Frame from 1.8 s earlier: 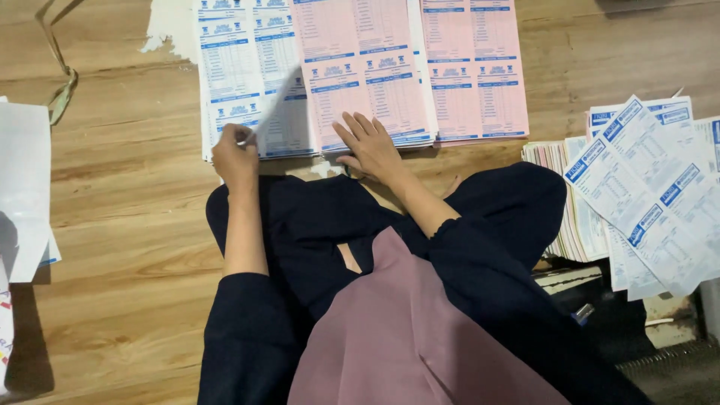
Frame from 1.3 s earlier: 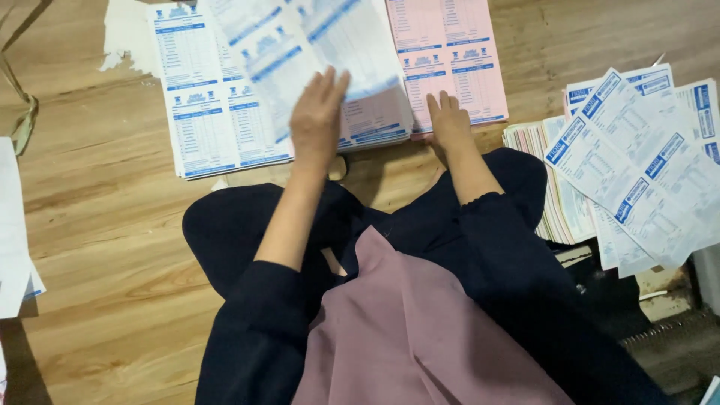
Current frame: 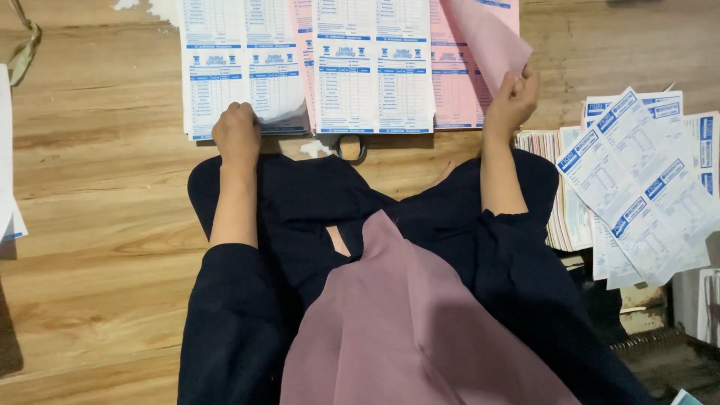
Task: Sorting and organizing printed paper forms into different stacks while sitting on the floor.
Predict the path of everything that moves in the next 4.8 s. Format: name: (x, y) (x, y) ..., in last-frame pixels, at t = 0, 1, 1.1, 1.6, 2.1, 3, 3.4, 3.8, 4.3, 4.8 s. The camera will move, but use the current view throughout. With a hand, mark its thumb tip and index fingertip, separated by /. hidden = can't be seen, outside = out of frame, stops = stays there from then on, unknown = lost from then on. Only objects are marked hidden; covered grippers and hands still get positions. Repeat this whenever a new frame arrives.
pink form sheet: (486, 39) (383, 50) (383, 50) hidden hidden hidden hidden hidden hidden hidden
white form sheet: (242, 62) (260, 3) outside (378, 48) (368, 55) (368, 55) (368, 55) hidden hidden hidden
pink form sheet: hidden (484, 58) (484, 58) (481, 65) (480, 61) (507, 26) (378, 43) (364, 58) (359, 57) (396, 76)
white form sheet: hidden hidden hidden (251, 45) (251, 45) (241, 55) (240, 51) (240, 52) (231, 35) (348, 27)
left hand: (249, 122)/(248, 123) outside outside (396, 114)/(410, 104) (394, 133)/(394, 117) (250, 131)/(258, 132) (255, 130)/(254, 132) (251, 123)/(240, 117) (218, 34)/(214, 14) (388, 48)/(398, 30)
right hand: (514, 76)/(517, 69) (446, 84)/(452, 58) (449, 124)/(461, 82) (457, 119)/(456, 121) (460, 117)/(464, 120) (505, 53)/(495, 47) (335, 87)/(338, 94) (343, 125)/(336, 118) (351, 106)/(354, 111) (364, 112)/(358, 109)

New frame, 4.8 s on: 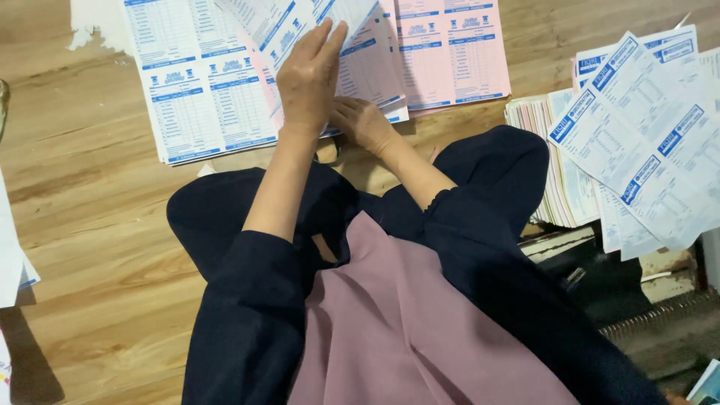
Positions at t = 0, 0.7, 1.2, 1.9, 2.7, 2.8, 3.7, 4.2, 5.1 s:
pink form sheet: (358, 70) (352, 87) hidden hidden hidden hidden hidden hidden hidden
white form sheet: (295, 28) (328, 36) (330, 48) (329, 51) (329, 51) (329, 51) (329, 51) hidden hidden
pink form sheet: (452, 47) (452, 47) (452, 47) (457, 50) (447, 48) (445, 49) (348, 37) (369, 89) hidden
white form sheet: (202, 74) (202, 74) (202, 74) (202, 74) (197, 70) (197, 72) (179, 65) (311, 28) (312, 42)
loose white forms with blue headers: (641, 137) (641, 137) (641, 137) (641, 137) (641, 137) (641, 137) (641, 137) (641, 137) (675, 143)
left hand: (337, 46)/(341, 26) (336, 54)/(341, 38) (355, 117)/(345, 87) (222, 146)/(223, 137) (229, 146)/(221, 152) (233, 145)/(221, 152) (172, 128)/(167, 110) (323, 65)/(336, 47) (310, 127)/(300, 101)
right hand: (332, 113)/(324, 112) (368, 100)/(372, 107) (443, 109)/(437, 84) (457, 92)/(451, 94) (452, 69)/(465, 77) (458, 72)/(462, 74) (317, 81)/(308, 78) (353, 130)/(351, 104) (613, 165)/(630, 158)

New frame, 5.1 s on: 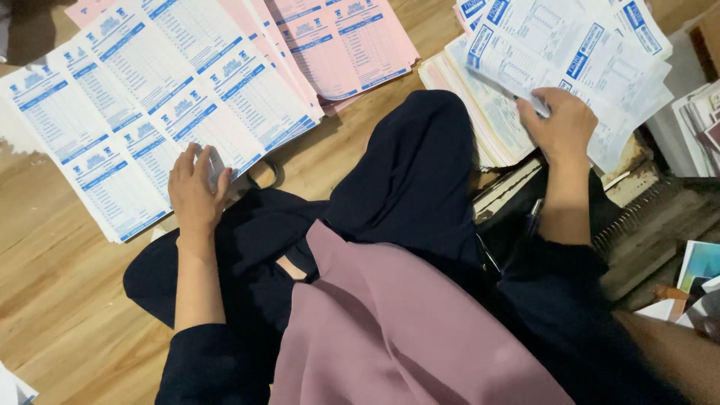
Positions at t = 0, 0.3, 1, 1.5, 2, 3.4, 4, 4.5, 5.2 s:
stack of interleaved white and pink forms: (202, 73) (202, 73) (202, 73) (202, 73) (202, 73) (202, 73) (202, 73) (203, 82) (193, 88)
loose white forms with blue headers: (568, 62) (572, 64) (544, 89) stops
left hand: (227, 169)/(207, 148) (226, 176)/(207, 156) (177, 178)/(148, 166) (134, 321)/(103, 323) (214, 355)/(174, 335) (76, 273)/(64, 265) (100, 199)/(98, 209) (97, 189)/(90, 204) (76, 181)/(86, 207)
right hand: (522, 102)/(537, 90) (519, 72)/(523, 59) (287, 92)/(295, 54) (330, 173)/(337, 153) (243, 213)/(291, 157) (212, 178)/(228, 167) outside (258, 80)/(254, 62) (244, 70)/(233, 60)

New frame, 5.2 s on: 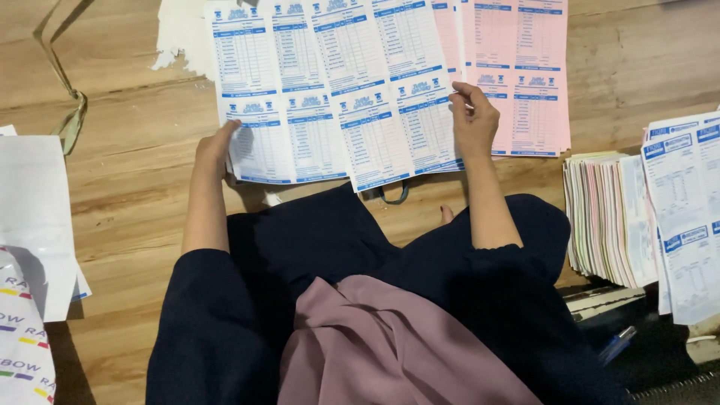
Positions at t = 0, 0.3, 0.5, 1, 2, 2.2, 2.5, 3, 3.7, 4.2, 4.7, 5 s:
stack of white forms: (277, 92) (277, 92) (277, 93) (274, 90) (181, 134) stops
small drink bottle: hidden hidden hidden hidden hidden hidden hidden outside (162, 46) (146, 233) (134, 370) outside
left hand: (252, 121)/(232, 143) (259, 132)/(238, 134) (255, 134)/(235, 137) (247, 127)/(231, 135) (155, 179)/(151, 180) (203, 121)/(155, 114) (372, 62)/(351, 36) outside (156, 63)/(135, 20) unknown
right hand: (456, 96)/(453, 84) (450, 93)/(444, 85) (450, 96)/(444, 88) (451, 96)/(444, 87) (452, 101)/(482, 79) (461, 77)/(487, 64) (449, 65)/(458, 48) (452, 57)/(476, 35) (459, 48)/(470, 22) (457, 73)/(457, 52) (461, 86)/(472, 66) (454, 86)/(465, 73)

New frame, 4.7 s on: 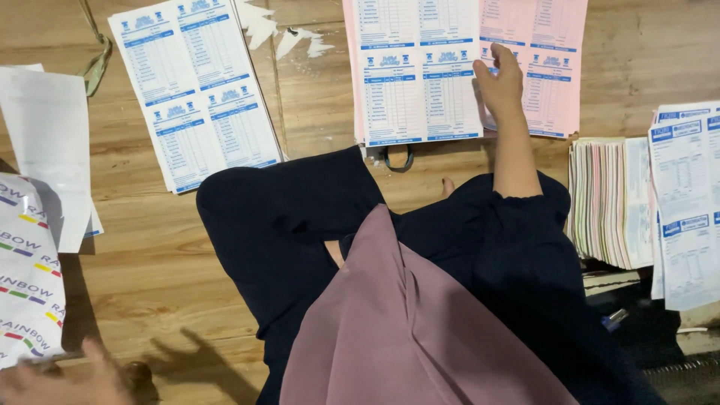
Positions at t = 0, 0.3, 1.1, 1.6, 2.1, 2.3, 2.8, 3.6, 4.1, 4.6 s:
stack of white forms: (197, 92) (197, 92) (207, 86) (223, 85) (223, 85) (223, 85) (223, 85) (223, 85) (218, 77) (232, 79)
stack of interleaved white and pink forms: (416, 62) (417, 64) (416, 57) (420, 63) (409, 63) (411, 66) (398, 65) (350, 70) stops
small drink bottle: (145, 312) (134, 376) stops
right hand: (478, 64)/(491, 45) (472, 63)/(483, 52) (455, 53)/(465, 47) (452, 35)/(462, 40) (440, 36)/(450, 43) (443, 33)/(461, 45) (431, 37)/(450, 48) (441, 72)/(455, 61) (422, 92)/(439, 74) (423, 88)/(441, 67)

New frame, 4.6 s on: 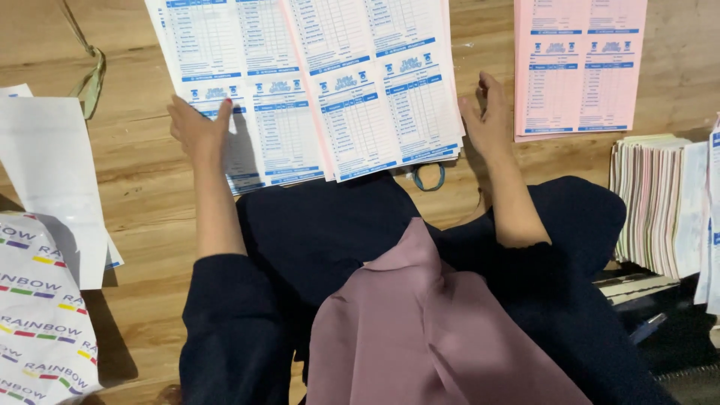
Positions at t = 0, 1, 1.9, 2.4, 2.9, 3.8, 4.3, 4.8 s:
stack of white forms: (242, 88) (226, 84) stops
stack of interleaved white and pink forms: (377, 77) (379, 81) (368, 64) (375, 61) (377, 73) (372, 73) stops
stack of pink forms: (579, 62) (579, 62) (579, 62) (579, 62) (579, 62) (579, 62) (568, 62) (526, 62)
left hand: (225, 103)/(170, 98) (349, 125)/(307, 98) (391, 176)/(403, 99) (383, 106)/(329, 41) (285, 1)/(271, 8) (368, 161)/(305, 116) (311, 135)/(268, 118) (310, 137)/(273, 119)
right hand: (463, 100)/(481, 73) (437, 135)/(463, 103) unknown

